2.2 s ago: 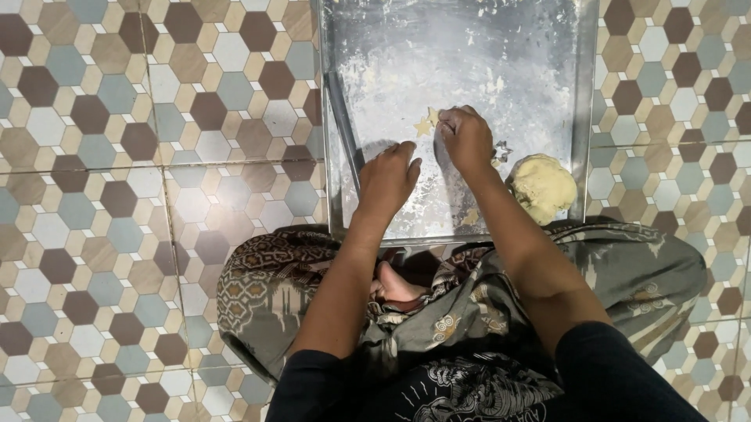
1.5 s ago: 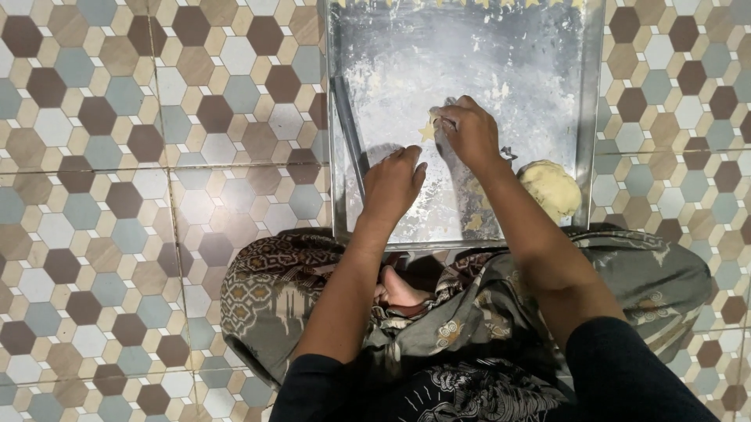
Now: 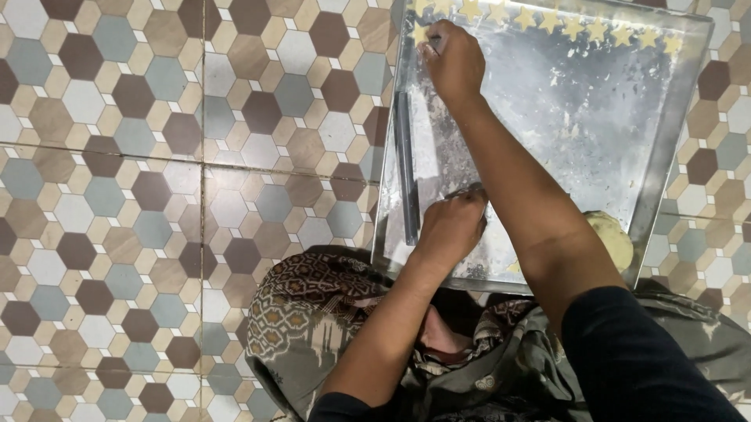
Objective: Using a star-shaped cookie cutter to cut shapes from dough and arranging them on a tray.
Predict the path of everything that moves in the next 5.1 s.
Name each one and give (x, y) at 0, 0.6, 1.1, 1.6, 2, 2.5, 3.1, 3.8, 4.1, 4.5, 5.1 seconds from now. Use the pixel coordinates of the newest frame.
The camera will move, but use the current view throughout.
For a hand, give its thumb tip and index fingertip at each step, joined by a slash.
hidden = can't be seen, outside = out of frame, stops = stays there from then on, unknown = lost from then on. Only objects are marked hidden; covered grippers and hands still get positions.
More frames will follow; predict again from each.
left hand: (472, 213)/(478, 201) (463, 217)/(462, 216) (457, 220)/(459, 219) (457, 220)/(459, 218) (460, 220)/(460, 221) (459, 220)/(461, 214) (461, 219)/(463, 212) (456, 220)/(459, 214) (457, 220)/(459, 216) (461, 219)/(462, 213) (459, 218)/(463, 209)
right hand: (425, 49)/(430, 36) (427, 161)/(428, 117) (495, 109)/(525, 70) (577, 109)/(594, 83) (604, 136)/(624, 117) (608, 82)/(607, 80) (663, 192)/(665, 181) (542, 122)/(577, 86) (529, 92)/(564, 61) (561, 119)/(589, 91) (514, 184)/(512, 167)

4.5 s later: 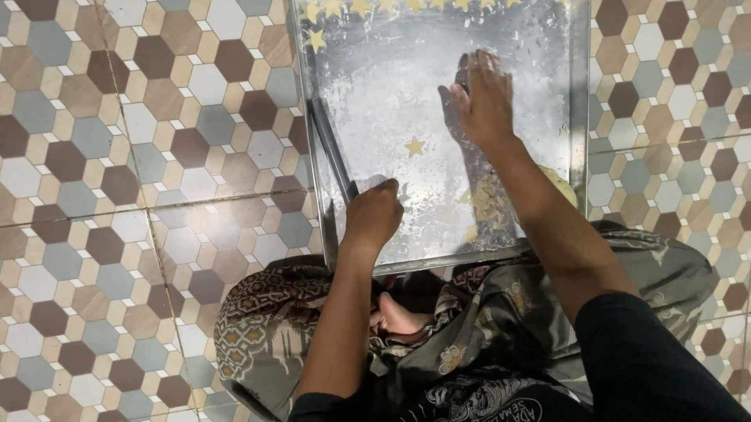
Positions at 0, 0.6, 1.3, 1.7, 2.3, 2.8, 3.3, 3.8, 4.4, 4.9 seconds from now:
star-shaped dough piece: (414, 147) (414, 147) (414, 147) (414, 147) (413, 147) (412, 148) (409, 127) (356, 50) (360, 44) (358, 40)
right hand: (450, 91)/(468, 60) (432, 160)/(426, 146) (429, 157)/(422, 146) (429, 157)/(426, 143) (419, 154)/(424, 145) (419, 146)/(420, 145) (418, 127)/(415, 127) (365, 51)/(361, 49) (370, 48)/(374, 31) (361, 44)/(365, 38)

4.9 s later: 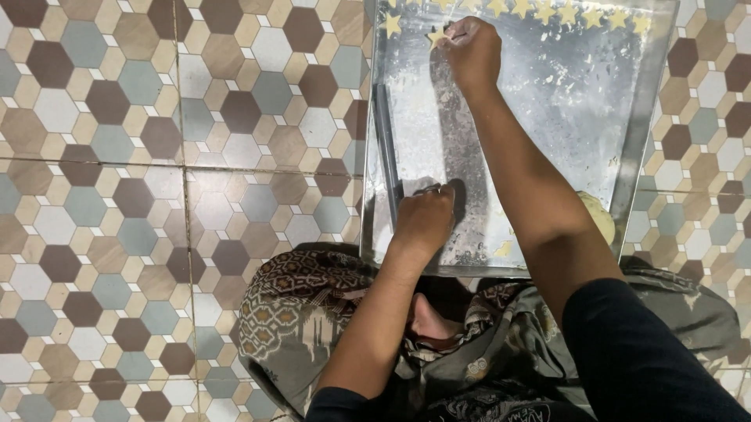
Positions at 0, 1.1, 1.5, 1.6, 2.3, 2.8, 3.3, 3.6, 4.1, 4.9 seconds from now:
star-shaped dough piece: (438, 36) (420, 18) (413, 21) (433, 49) stops
gray pipe rolling pin: (387, 152) (387, 152) (387, 152) (387, 152) (387, 152) (403, 167) (265, 158) (242, 157) (287, 188) (287, 188)
large yellow dough ball: (595, 220) (595, 220) (595, 220) (595, 220) (595, 220) (595, 220) (533, 253) (573, 236) stops
bunch of dough scraps: (514, 232) (514, 232) (514, 232) (514, 232) (514, 232) (514, 232) (514, 232) (514, 232) (489, 228) (497, 222)
left hand: (445, 210)/(442, 200) (443, 210)/(439, 200) (441, 212)/(438, 200) (440, 212)/(437, 200) (414, 224)/(402, 223) (428, 255)/(407, 254) (314, 240)/(288, 241) (280, 211)/(254, 211) (380, 249)/(370, 243) (511, 222)/(501, 216)
right hand: (443, 41)/(450, 37) (403, 63)/(419, 21) (400, 60)/(420, 18) (409, 57)/(432, 12) (544, 303)/(546, 311) (574, 318)/(570, 314) (580, 297)/(600, 278) (519, 298)/(530, 264) (527, 252)/(522, 241) (531, 284)/(529, 277)

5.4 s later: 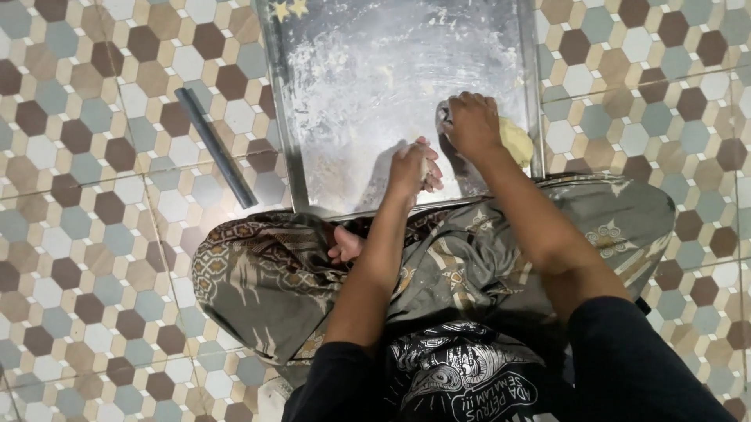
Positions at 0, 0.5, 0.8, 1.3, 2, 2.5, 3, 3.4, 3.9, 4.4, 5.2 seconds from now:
large yellow dough ball: (510, 144) (510, 144) (510, 144) (510, 144) (513, 152) (514, 150) (507, 151) (507, 151) (507, 151) (507, 151) (495, 152)
metal star cookie cutter: (446, 116) (362, 140) (361, 151) stops
bunch of dough scraps: (425, 168) (417, 165) (412, 164) (432, 152) (429, 159) (427, 163) (430, 172) (401, 175) (397, 167) (403, 171) (445, 168)
left hand: (424, 147)/(433, 156) (431, 159)/(437, 160) (407, 141)/(417, 141) (422, 157)/(420, 154) (435, 180)/(431, 177) (419, 148)/(426, 150) (419, 148)/(424, 159) (383, 133)/(392, 154) (390, 138)/(393, 136) (388, 142)/(404, 144) (420, 138)/(421, 164)
right hand: (444, 127)/(451, 103) (371, 154)/(362, 140) (448, 139)/(444, 128) (474, 174)/(467, 172) (474, 156)/(471, 160) (473, 153)/(470, 155) (430, 173)/(430, 169) (439, 159)/(437, 145) (424, 148)/(422, 144) (424, 152)/(422, 150) (480, 171)/(481, 141)

